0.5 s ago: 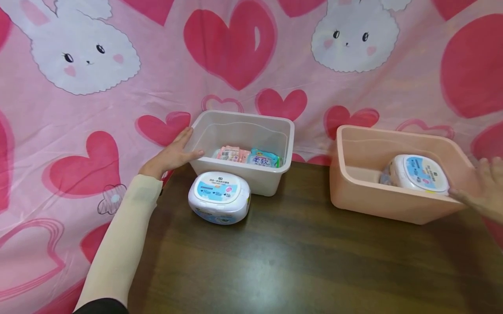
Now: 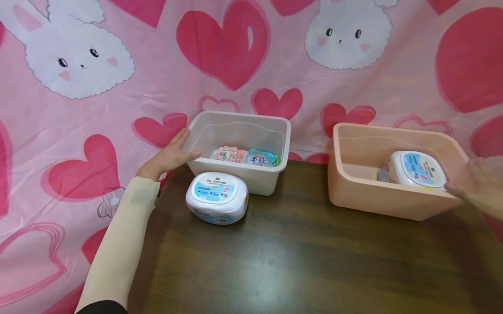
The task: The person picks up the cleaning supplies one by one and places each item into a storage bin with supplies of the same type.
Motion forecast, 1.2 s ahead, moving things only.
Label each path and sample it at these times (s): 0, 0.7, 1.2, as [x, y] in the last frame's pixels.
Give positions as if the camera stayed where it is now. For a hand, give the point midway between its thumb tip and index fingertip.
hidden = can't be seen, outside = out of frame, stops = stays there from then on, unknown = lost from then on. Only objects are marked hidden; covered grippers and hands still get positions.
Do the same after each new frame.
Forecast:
white oval tub with blue label: [217, 197] [217, 197] [230, 204]
left hand: [192, 140] [175, 169] [212, 203]

